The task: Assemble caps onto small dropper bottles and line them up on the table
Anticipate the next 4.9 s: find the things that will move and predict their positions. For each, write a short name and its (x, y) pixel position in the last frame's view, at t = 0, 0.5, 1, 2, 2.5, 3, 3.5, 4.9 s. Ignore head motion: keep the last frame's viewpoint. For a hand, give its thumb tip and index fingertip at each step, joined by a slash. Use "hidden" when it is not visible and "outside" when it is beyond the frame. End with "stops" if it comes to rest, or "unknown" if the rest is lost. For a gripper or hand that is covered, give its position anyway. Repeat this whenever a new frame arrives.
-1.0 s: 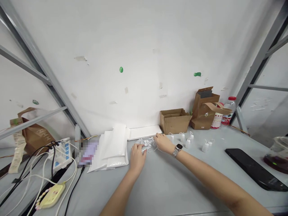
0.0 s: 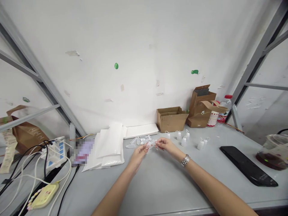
small translucent dropper bottle: (153, 144) (150, 145) (154, 145) (157, 149) (157, 151) (152, 149) stops
clear dropper tip with tether: hidden hidden (140, 145) (141, 145) (144, 147) stops
left hand: (149, 146)/(152, 144) (149, 148)/(149, 145) (141, 144)/(139, 144) (142, 144)/(141, 141) (146, 147)/(146, 147) (148, 148)/(149, 146) (147, 146)/(148, 145) (145, 145)/(148, 143)
right hand: (155, 143)/(157, 146) (153, 143)/(153, 144) (157, 140)/(157, 143) (156, 141)/(154, 147) (154, 142)/(156, 150) (151, 148)/(150, 149) (151, 149)/(150, 149) (148, 152)/(151, 152)

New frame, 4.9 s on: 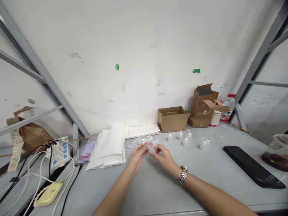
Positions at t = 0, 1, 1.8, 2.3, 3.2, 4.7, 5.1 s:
small translucent dropper bottle: (152, 149) (151, 150) (149, 147) (150, 148) (150, 151) (151, 149) (140, 145)
left hand: (147, 145)/(149, 143) (147, 145)/(150, 144) (147, 144)/(150, 143) (146, 145)/(150, 144) (148, 145)/(151, 144) (148, 144)/(150, 140) (142, 142)/(140, 137)
right hand: (150, 152)/(153, 152) (150, 151)/(154, 155) (150, 150)/(150, 153) (151, 149)/(151, 153) (150, 151)/(150, 158) (153, 147)/(151, 155) (152, 148)/(150, 149)

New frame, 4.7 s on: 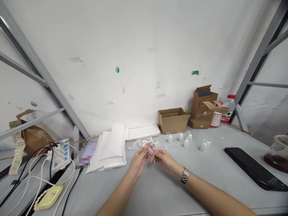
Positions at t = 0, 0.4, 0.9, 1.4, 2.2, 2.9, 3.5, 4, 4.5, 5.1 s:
small translucent dropper bottle: (151, 151) (141, 147) (138, 146) (137, 147) (138, 149) (138, 149) (147, 151) (150, 150) stops
left hand: (148, 146)/(151, 142) (142, 144)/(140, 139) (137, 142)/(138, 141) (134, 143)/(135, 141) (136, 143)/(138, 141) (137, 144)/(138, 141) (151, 149)/(145, 140) (154, 152)/(147, 142) (151, 154)/(146, 141) (153, 154)/(152, 149)
right hand: (154, 149)/(151, 157) (152, 150)/(151, 151) (148, 148)/(148, 149) (148, 148)/(149, 148) (149, 150)/(148, 150) (148, 148)/(147, 148) (156, 144)/(155, 142) (155, 147)/(153, 145) (153, 149)/(153, 149) (157, 146)/(156, 145)

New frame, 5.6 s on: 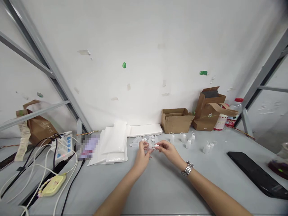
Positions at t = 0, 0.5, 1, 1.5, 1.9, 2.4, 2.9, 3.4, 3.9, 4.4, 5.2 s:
small translucent dropper bottle: (149, 148) (149, 150) (151, 151) (151, 151) (151, 151) (152, 150) (154, 148) (154, 148) (156, 149) stops
left hand: (152, 149)/(147, 144) (151, 151)/(148, 144) (150, 152)/(149, 143) (151, 152)/(149, 141) (152, 152)/(149, 141) (151, 153)/(150, 141) (154, 151)/(153, 145) (157, 149)/(155, 147) (159, 152)/(155, 149) stops
right hand: (156, 146)/(156, 147) (156, 149)/(156, 149) (156, 148)/(156, 152) (156, 148)/(156, 150) (156, 148)/(155, 150) (157, 147)/(156, 153) (160, 141)/(161, 148) (161, 141)/(161, 143) (160, 141)/(163, 147) stops

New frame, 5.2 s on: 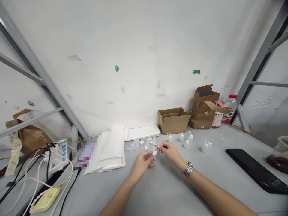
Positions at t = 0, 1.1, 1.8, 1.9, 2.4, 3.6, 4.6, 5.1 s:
small translucent dropper bottle: (154, 154) (155, 152) (196, 148) stops
small translucent dropper bottle: hidden hidden hidden hidden (146, 150) (149, 151) (189, 150) (188, 151)
left hand: (158, 156)/(155, 153) (157, 154)/(153, 147) (149, 151)/(149, 147) (148, 151)/(149, 147) (148, 151)/(148, 146) (149, 153)/(146, 146) (137, 147)/(133, 148) (140, 147)/(139, 146)
right hand: (156, 145)/(159, 150) (156, 145)/(157, 148) (197, 141)/(197, 146) (197, 141)/(197, 145) (176, 146)/(174, 144) (154, 152)/(150, 149) (188, 153)/(191, 154) (165, 158)/(163, 157)

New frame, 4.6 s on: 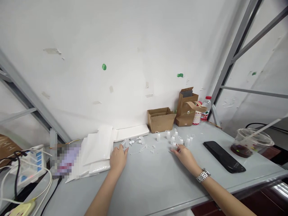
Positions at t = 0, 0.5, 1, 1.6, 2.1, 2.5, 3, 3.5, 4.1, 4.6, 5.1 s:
small translucent dropper bottle: (125, 145) (128, 143) (148, 143) (148, 145) (145, 145) (144, 148) (143, 149) (141, 154) (142, 154) (144, 153) (143, 156)
clear dropper tip with tether: hidden hidden hidden hidden (133, 147) (134, 148) (132, 148) (137, 150) stops
left hand: (127, 148)/(123, 148) (130, 147)/(128, 146) (143, 152)/(141, 146) (137, 152)/(139, 151) (135, 145)/(133, 145) (136, 146)/(135, 147) (133, 145)/(134, 147) (138, 147)/(140, 149) (137, 146)/(142, 148) (139, 148)/(143, 147) (138, 149)/(142, 148)
right hand: (173, 148)/(176, 149) (153, 155)/(151, 154) (146, 143)/(147, 146) (147, 144)/(148, 148) (145, 148)/(145, 149) (143, 151)/(144, 151) (143, 151)/(143, 154) (141, 156)/(141, 158) (144, 154)/(142, 161) (142, 154)/(144, 155) (145, 154)/(142, 161)

